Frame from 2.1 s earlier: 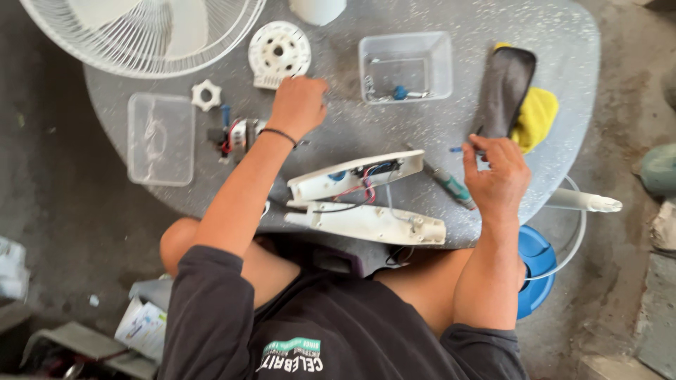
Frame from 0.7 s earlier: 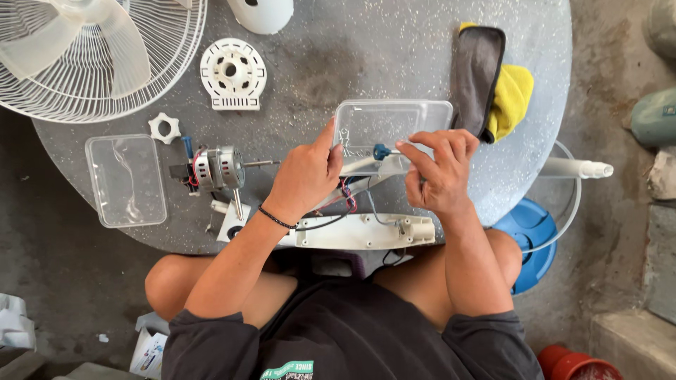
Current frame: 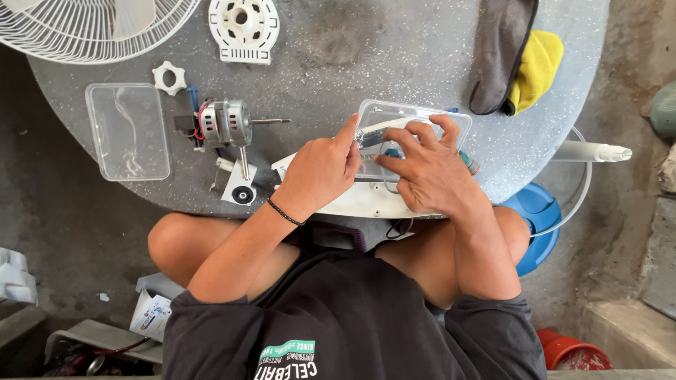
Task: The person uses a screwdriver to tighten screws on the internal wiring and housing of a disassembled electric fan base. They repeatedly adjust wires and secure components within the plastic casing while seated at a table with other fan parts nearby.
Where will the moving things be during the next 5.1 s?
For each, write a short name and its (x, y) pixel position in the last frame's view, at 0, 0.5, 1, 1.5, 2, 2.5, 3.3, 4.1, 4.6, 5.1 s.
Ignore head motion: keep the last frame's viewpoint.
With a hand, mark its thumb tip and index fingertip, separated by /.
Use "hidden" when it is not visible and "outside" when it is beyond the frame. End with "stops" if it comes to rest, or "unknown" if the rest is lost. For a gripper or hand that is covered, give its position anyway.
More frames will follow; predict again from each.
clear plastic parts container: (412, 141) (409, 144) (397, 151) (400, 161) (400, 160) (404, 162) (407, 160) (408, 160) (408, 168) (410, 166)
small silver screw: hidden hidden hidden hidden hidden hidden hidden hidden (458, 161) (470, 148)
left hand: (355, 148)/(354, 115) (351, 156)/(350, 121) (346, 162)/(348, 139) (342, 172)/(350, 133) (340, 174)/(344, 135) (343, 173)/(352, 133) (343, 173)/(354, 133) (345, 168)/(353, 130) stops
right hand: (404, 180)/(379, 160) (412, 187)/(382, 172) (407, 145)/(407, 125) (397, 197)/(393, 194) (391, 194)/(389, 187) (385, 195)/(382, 189) (391, 196)/(386, 190) (415, 181)/(414, 171) (451, 162)/(473, 162) (461, 147)/(484, 148)

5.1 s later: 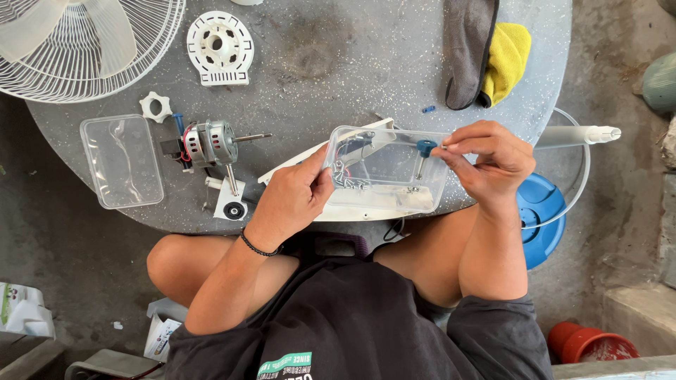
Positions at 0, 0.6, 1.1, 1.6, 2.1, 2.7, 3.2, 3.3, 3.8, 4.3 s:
clear plastic parts container: (386, 170) (386, 164) (380, 104) (369, 56) (364, 60) stops
green and gray screwdriver: (424, 156) (424, 156) (424, 156) (424, 156) (420, 159) (417, 161) (424, 140) (434, 139) (418, 233) (385, 240)
small silver screw: (440, 147) (452, 141) (478, 104) (457, 103) (378, 154) (358, 162) (276, 183) (272, 192) (320, 201) (330, 208)
left hand: (328, 174)/(331, 137) (327, 170)/(330, 132) (325, 127)/(331, 108) (332, 73)/(325, 71) (371, 160)/(374, 152) (346, 165)/(356, 162) (269, 189)/(274, 180) (266, 197)/(271, 187) (313, 203)/(322, 198) (322, 208)/(330, 204)
right hand: (432, 147)/(453, 146) (446, 141)/(461, 134) (481, 109)/(488, 102) (462, 105)/(470, 97) (382, 156)/(398, 129) (407, 153)/(411, 136) (440, 156)/(445, 137) (453, 153)/(460, 134) (444, 240)/(453, 222) (413, 246)/(416, 228)

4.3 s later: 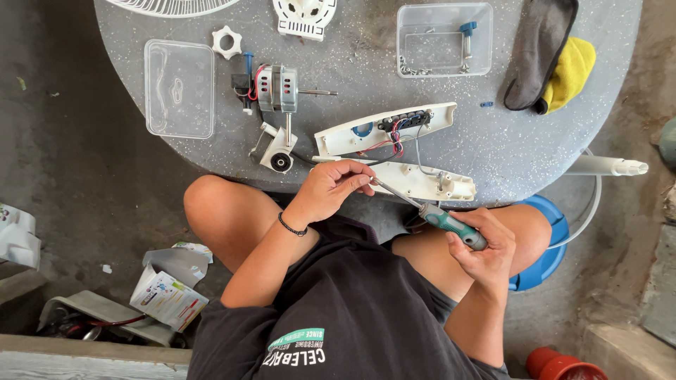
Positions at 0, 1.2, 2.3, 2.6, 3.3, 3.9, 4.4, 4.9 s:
green and gray screwdriver: (433, 214) (450, 212) (460, 209) (451, 205) (402, 188) (398, 183) stops
left hand: (365, 178)/(373, 177) (366, 171)/(370, 161) (361, 144)/(361, 144) (357, 133)/(358, 126) (357, 133)/(358, 126) (357, 130)/(357, 122) (357, 129)/(355, 119) (354, 135)/(353, 122)
right hand: (449, 231)/(456, 213) (467, 232)/(466, 212) (475, 228)/(476, 212) (464, 223)/(468, 207) (413, 206)/(421, 192) (407, 201)/(417, 186) (409, 194)/(417, 183) (412, 201)/(421, 189)

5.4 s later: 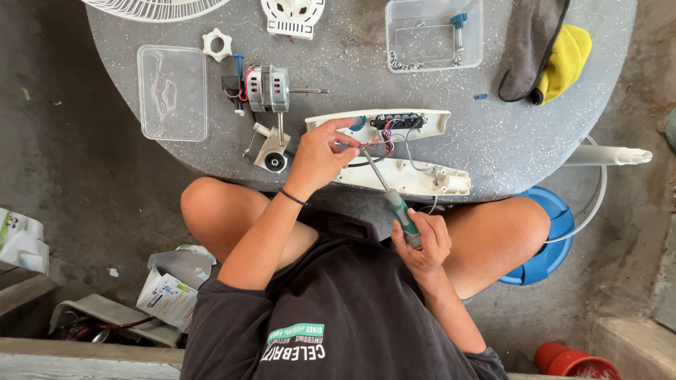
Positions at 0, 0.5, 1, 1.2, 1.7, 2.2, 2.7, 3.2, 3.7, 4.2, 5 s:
green and gray screwdriver: (394, 199) (397, 199) (400, 197) (403, 195) (402, 192) (396, 192) (395, 192) (397, 193) (397, 194) (395, 186) (394, 185)
left hand: (356, 151)/(353, 123) (363, 152)/(364, 128) (362, 156)/(364, 144) (356, 148)/(365, 140) (337, 139)/(340, 109) (338, 132)/(334, 128) (343, 139)/(338, 134) (346, 143)/(341, 139) (346, 143)/(346, 142) (351, 143)/(344, 134) (357, 139)/(343, 132)
right hand: (398, 218)/(411, 210) (399, 217)/(412, 211) (402, 218)/(419, 209) (408, 216)/(423, 206) (410, 214)/(423, 203) (403, 211)/(416, 198) (402, 212)/(415, 201) (403, 214)/(416, 203) (402, 215)/(419, 203) (408, 203)/(423, 204) (398, 203)/(413, 191)

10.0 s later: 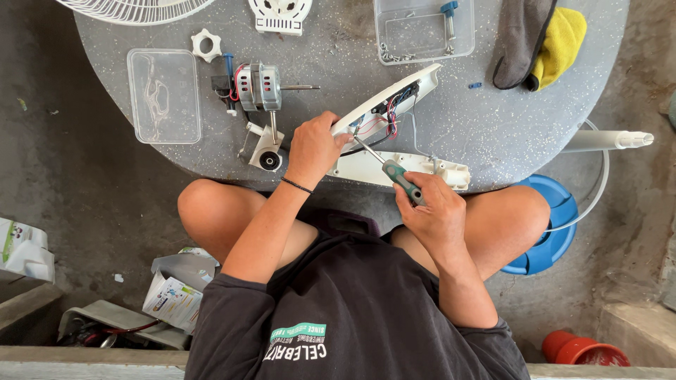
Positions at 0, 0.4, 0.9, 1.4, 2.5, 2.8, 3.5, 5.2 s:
green and gray screwdriver: (392, 169) (391, 166) (390, 165) (389, 163) (510, 143) (500, 136) (498, 141) (505, 132)
left hand: (352, 138)/(337, 125) (351, 136)/(336, 123) (354, 136)/(342, 120) (354, 135)/(341, 121) (329, 119)/(326, 103) (315, 143)/(309, 131) (305, 178)/(298, 164) (410, 132)/(415, 125)
right hand: (398, 185)/(410, 175) (398, 186)/(409, 176) (404, 194)/(412, 176) (407, 191)/(414, 175) (508, 166)/(535, 169) (493, 162)/(509, 165) (512, 159)/(509, 156) (539, 151)/(553, 134)

